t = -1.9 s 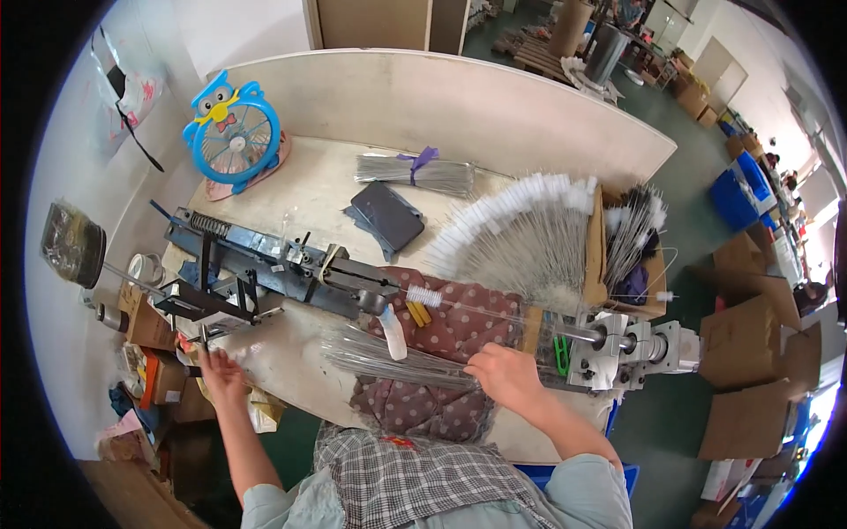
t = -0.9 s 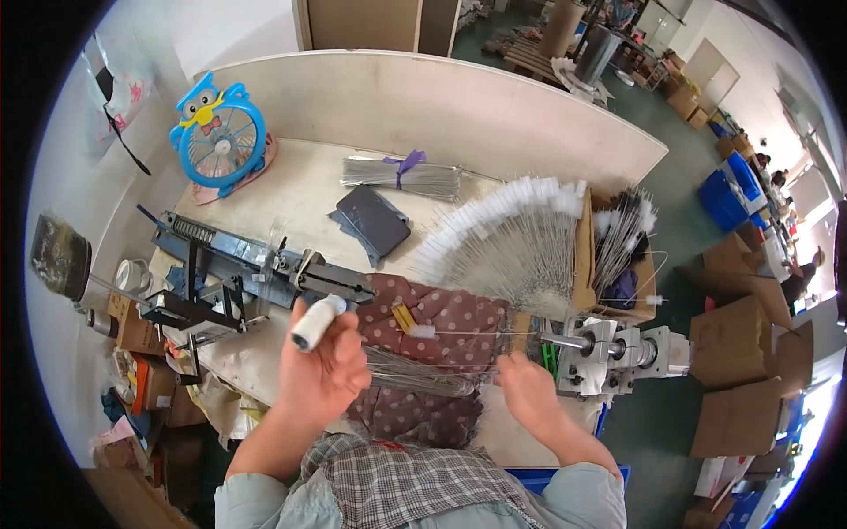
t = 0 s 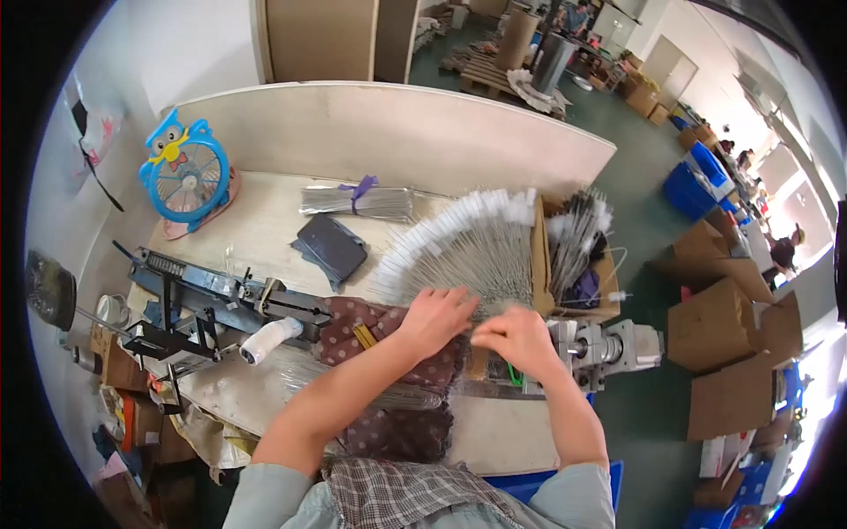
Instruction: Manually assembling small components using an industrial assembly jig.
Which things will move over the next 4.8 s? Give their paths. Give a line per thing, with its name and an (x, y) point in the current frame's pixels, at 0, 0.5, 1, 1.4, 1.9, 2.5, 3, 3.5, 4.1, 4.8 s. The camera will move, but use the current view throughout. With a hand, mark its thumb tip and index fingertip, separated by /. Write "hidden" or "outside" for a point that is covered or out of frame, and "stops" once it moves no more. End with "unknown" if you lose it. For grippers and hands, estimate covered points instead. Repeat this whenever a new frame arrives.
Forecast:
white-wrapped clamp lever: (269, 340) (269, 340) (347, 357) (335, 349) (340, 358) stops
yellow brass bristle clip: (365, 337) (366, 337) (366, 337) (367, 337) (371, 354) (396, 329) (422, 324) (367, 307) (370, 322) (367, 319)
thin folded metal wire: (466, 332) (443, 335) (427, 334) (396, 329) (396, 329) (396, 329) (396, 329) hidden hidden hidden
small tuft of white bristles: hidden hidden hidden hidden (228, 351) (321, 357) (407, 332) (361, 316) stops
left hand: (465, 328)/(470, 312) (298, 358)/(311, 364) (356, 354)/(339, 371) (355, 355)/(351, 357) (226, 355)/(238, 358) (312, 363)/(319, 364) (401, 333)/(408, 335) (358, 324)/(367, 328) (332, 320)/(361, 320) (360, 326)/(365, 318)
right hand: (484, 331)/(485, 324) (349, 322)/(355, 319) (353, 320)/(356, 316) (378, 353)/(381, 342) (373, 361)/(381, 349) (413, 337)/(411, 324) (432, 330)/(428, 320) (377, 313)/(380, 305) (366, 326)/(369, 309) (386, 333)/(379, 317)

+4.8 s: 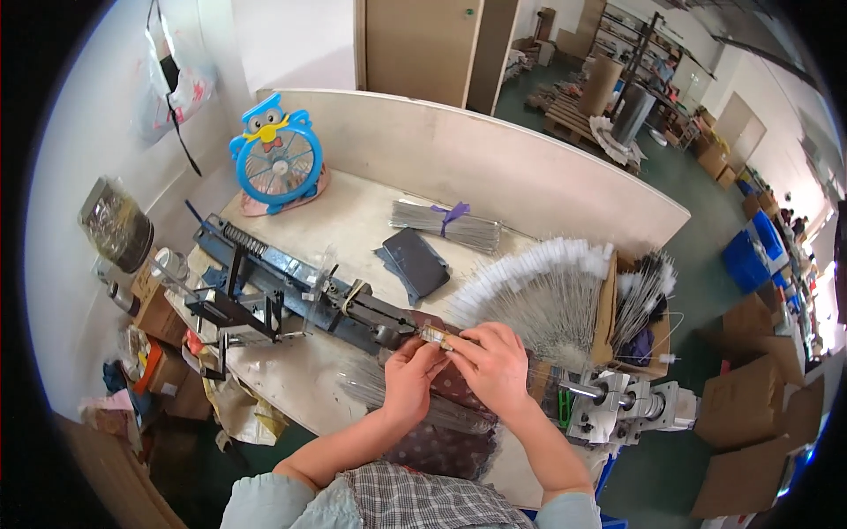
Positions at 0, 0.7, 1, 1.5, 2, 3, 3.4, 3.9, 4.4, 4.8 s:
black bristle dispenser lever: (217, 369) (217, 369) (217, 369) (217, 369) (217, 369) (217, 369) (210, 351) (216, 370) stops
left hand: (429, 344)/(434, 338) (430, 344)/(436, 339) (430, 344)/(437, 337) (426, 342)/(434, 340) (422, 342)/(433, 337) (275, 356)/(285, 352) (201, 354)/(210, 356) (414, 367)/(417, 367) (451, 404)/(461, 419) (501, 367)/(500, 363)
right hand: (453, 355)/(451, 339) (450, 355)/(451, 338) (449, 356)/(450, 338) (447, 352)/(449, 333) (448, 354)/(448, 335) (488, 423)/(490, 422) (495, 421)/(496, 416) (503, 429)/(504, 424) (601, 390)/(602, 374) (555, 358)/(557, 346)

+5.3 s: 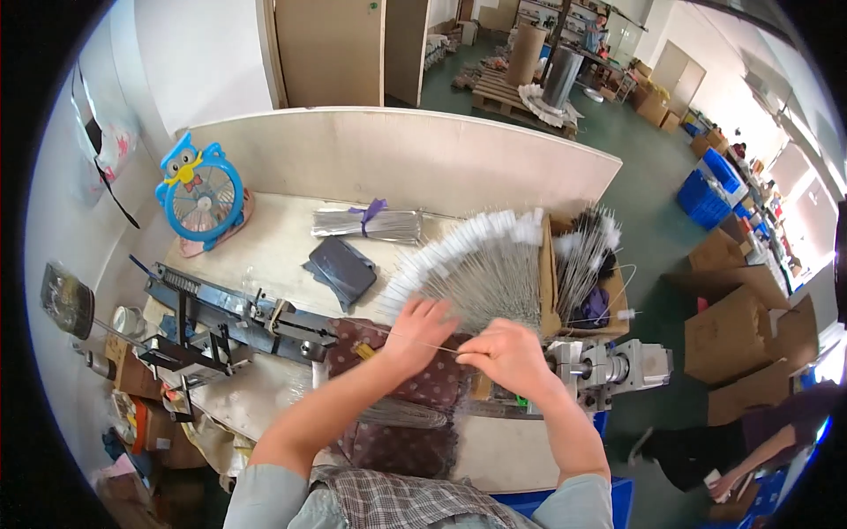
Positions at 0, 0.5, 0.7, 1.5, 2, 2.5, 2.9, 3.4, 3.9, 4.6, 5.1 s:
white-wrapped clamp lever: (319, 374) (258, 353) (333, 382) (338, 376) stops
yellow brass bristle clip: (364, 352) (364, 352) (364, 352) (368, 364) (384, 370) (390, 376) (392, 383) (411, 347) (421, 365) (379, 345) (376, 344)
thin folded metal wire: (446, 349) (430, 358) (424, 360) (381, 352) (381, 352) (381, 352) (381, 352) (381, 352) (381, 352) hidden hidden
small tuft of white bristles: hidden hidden hidden hidden hidden (259, 363) (259, 364) (384, 350) (385, 344) (368, 340) (365, 341)
left hand: (439, 338)/(449, 326) (292, 354)/(317, 369) (346, 363)/(346, 386) (334, 374)/(327, 371) (207, 411)/(197, 411) (245, 367)/(261, 370) (254, 368)/(261, 370) (374, 361)/(384, 366) (384, 353)/(392, 355) (356, 346)/(375, 357) (348, 345)/(366, 343)
right hand: (461, 358)/(463, 349) (351, 343)/(353, 339) (354, 342)/(356, 339) (372, 369)/(376, 357) (382, 378)/(389, 366) (389, 384)/(394, 372) (395, 391)/(399, 377) (422, 351)/(421, 337) (431, 362)/(428, 349) (380, 340)/(382, 334) (373, 351)/(372, 330)

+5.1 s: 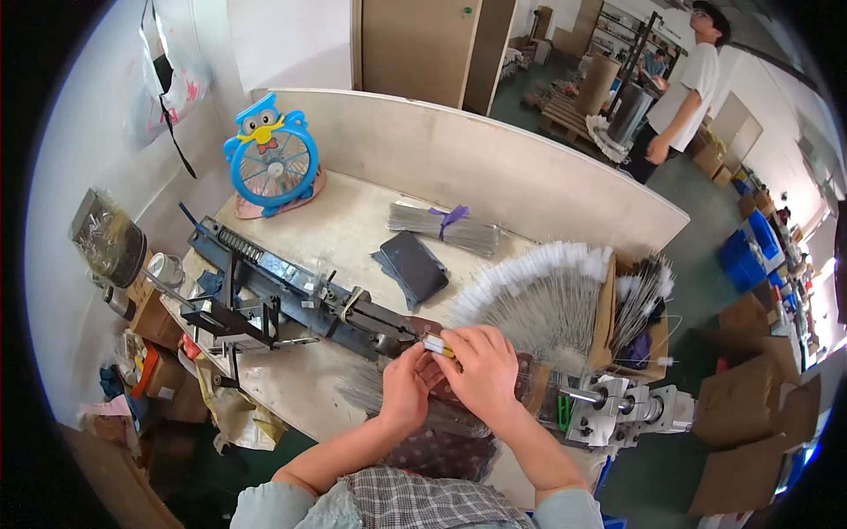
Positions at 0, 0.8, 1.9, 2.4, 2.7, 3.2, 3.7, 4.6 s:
white-wrapped clamp lever: (403, 370) (403, 370) (403, 370) (403, 370) (403, 370) (403, 370) (398, 375) (354, 356)
yellow brass bristle clip: (443, 349) (442, 346) (439, 349) (433, 365) stops
left hand: (415, 344)/(433, 346) (425, 348)/(435, 346) (391, 343)/(428, 348) (395, 375)/(400, 362) (217, 355)/(228, 356) (269, 372)/(280, 368) (407, 363)/(428, 382) (506, 357)/(510, 351)
right hand: (444, 355)/(449, 335) (450, 361)/(449, 342) (466, 370)/(472, 360) (477, 423)/(480, 419) (486, 425)/(490, 425) (498, 423)/(500, 418) (510, 430)/(508, 420) (559, 370)/(561, 358)

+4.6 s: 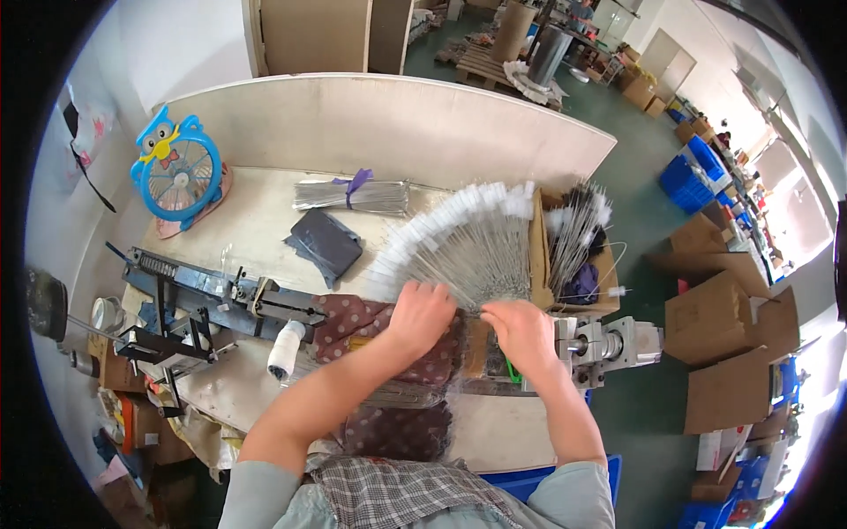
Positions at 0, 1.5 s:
white-wrapped clamp lever: (285, 350) (328, 351)
thin folded metal wire: (463, 302) (411, 331)
left hand: (436, 317)/(439, 309) (352, 363)/(348, 367)
right hand: (491, 320)/(489, 307) (369, 357)/(367, 341)

